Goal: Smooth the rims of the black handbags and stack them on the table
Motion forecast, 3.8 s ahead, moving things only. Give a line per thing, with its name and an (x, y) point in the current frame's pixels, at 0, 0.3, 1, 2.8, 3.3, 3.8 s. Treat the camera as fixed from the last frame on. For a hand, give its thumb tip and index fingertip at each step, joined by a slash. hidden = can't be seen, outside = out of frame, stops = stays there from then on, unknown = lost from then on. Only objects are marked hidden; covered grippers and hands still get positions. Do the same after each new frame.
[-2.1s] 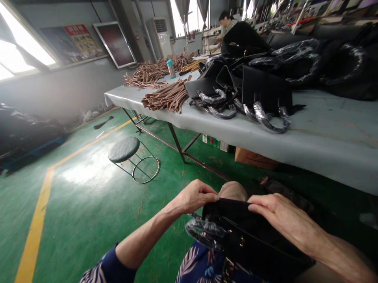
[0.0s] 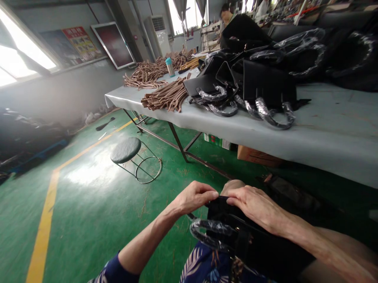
black handbag with plastic-wrapped handles: (254, 240) (256, 241) (266, 242) hidden (267, 225) (261, 241)
left hand: (219, 196)/(219, 203) (225, 204)/(223, 207) (234, 208)/(224, 214) (221, 176)/(220, 168) (243, 190)/(241, 165) (220, 205)/(237, 189)

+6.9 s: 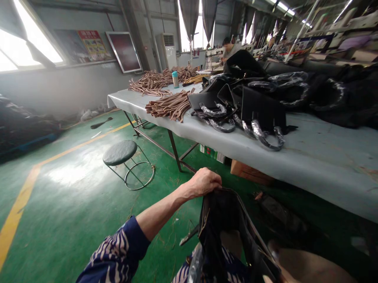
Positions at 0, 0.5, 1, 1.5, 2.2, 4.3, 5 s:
black handbag with plastic-wrapped handles: (230, 232) (237, 239) (246, 251) (248, 253) (249, 268) (258, 251) (267, 250)
left hand: (220, 187)/(220, 188) (194, 174)/(192, 176) (238, 214)/(235, 218) (232, 207)/(246, 208) (304, 269)/(298, 269) (245, 209)/(245, 206) (244, 199)/(237, 197)

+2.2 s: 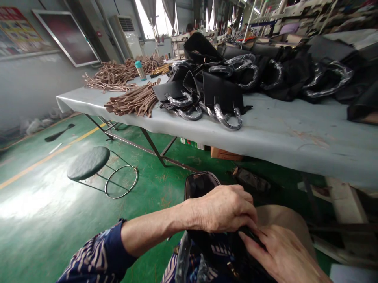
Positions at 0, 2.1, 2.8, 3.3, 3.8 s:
black handbag with plastic-wrapped handles: (220, 240) (228, 221) (236, 218) (234, 213) (234, 213)
left hand: (257, 226)/(254, 227) (216, 188)/(216, 186) (216, 179)/(209, 179) (216, 180)/(210, 180) (219, 184)/(212, 183)
right hand: (245, 229)/(246, 236) (256, 228)/(262, 238) (256, 215)/(255, 204) (254, 200)/(251, 204) (258, 199)/(258, 205)

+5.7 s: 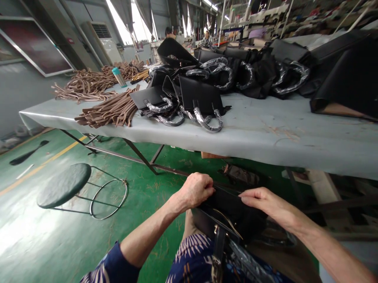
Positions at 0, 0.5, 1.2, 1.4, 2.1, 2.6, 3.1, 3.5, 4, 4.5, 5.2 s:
black handbag with plastic-wrapped handles: (227, 222) (227, 220) (224, 218) (223, 220) (228, 218) (225, 209) (224, 221) (220, 222) stops
left hand: (212, 190)/(208, 193) (214, 187)/(207, 191) (211, 185)/(207, 190) (210, 186)/(207, 191) (211, 206)/(203, 177) (192, 173)/(207, 170) (201, 194)/(208, 188) (200, 190)/(208, 177) (207, 189)/(212, 183) (208, 186)/(208, 187) (203, 185)/(205, 187)
right hand: (244, 197)/(240, 201) (238, 195)/(246, 206) (229, 189)/(232, 198) (218, 184)/(220, 191) (216, 177)/(220, 184) (230, 169)/(238, 178) (224, 189)/(221, 188) (218, 182)/(215, 187) (217, 181)/(215, 186) (216, 183)/(213, 184) (215, 183)/(218, 187)

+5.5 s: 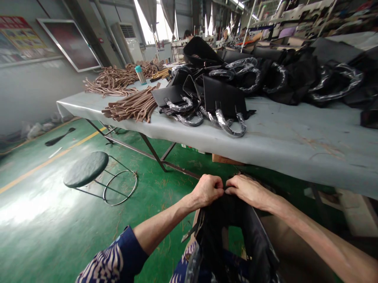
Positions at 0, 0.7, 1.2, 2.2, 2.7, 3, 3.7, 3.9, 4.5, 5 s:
black handbag with plastic-wrapped handles: (232, 233) (228, 230) (227, 232) (242, 227) (225, 231) (225, 239) (227, 232) stops
left hand: (221, 192)/(221, 193) (225, 196)/(226, 189) (224, 191)/(227, 191) (221, 196)/(223, 202) (208, 195)/(208, 199) (215, 205)/(216, 210) (222, 200)/(222, 204) (223, 201)/(224, 204) (222, 202)/(224, 207) (212, 190)/(216, 197)
right hand: (227, 190)/(228, 192) (238, 189)/(245, 200) (238, 190)/(244, 199) (249, 180)/(256, 188) (236, 201)/(245, 215) (241, 211)/(246, 226) (235, 201)/(235, 206) (233, 201)/(228, 202) (233, 201)/(232, 209) (228, 200)/(234, 214)

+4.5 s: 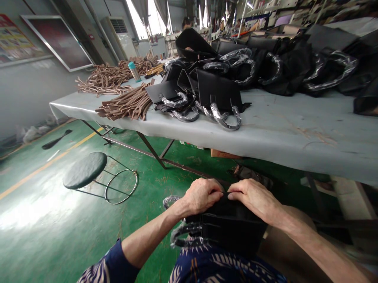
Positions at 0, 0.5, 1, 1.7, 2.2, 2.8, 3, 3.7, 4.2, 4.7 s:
left hand: (219, 195)/(222, 200) (209, 184)/(213, 190) (199, 196)/(203, 193) (193, 182)/(192, 187) (180, 187)/(181, 193) (197, 187)/(199, 191) (205, 191)/(204, 194) (202, 188)/(202, 191) (160, 188)/(165, 184) (187, 191)/(189, 193)
right hand: (230, 194)/(229, 201) (225, 192)/(231, 205) (226, 194)/(235, 208) (227, 197)/(230, 209) (226, 199)/(232, 212) (226, 198)/(231, 210) (226, 198)/(229, 209) (227, 199)/(232, 212) (228, 198)/(236, 211) (225, 199)/(233, 214)

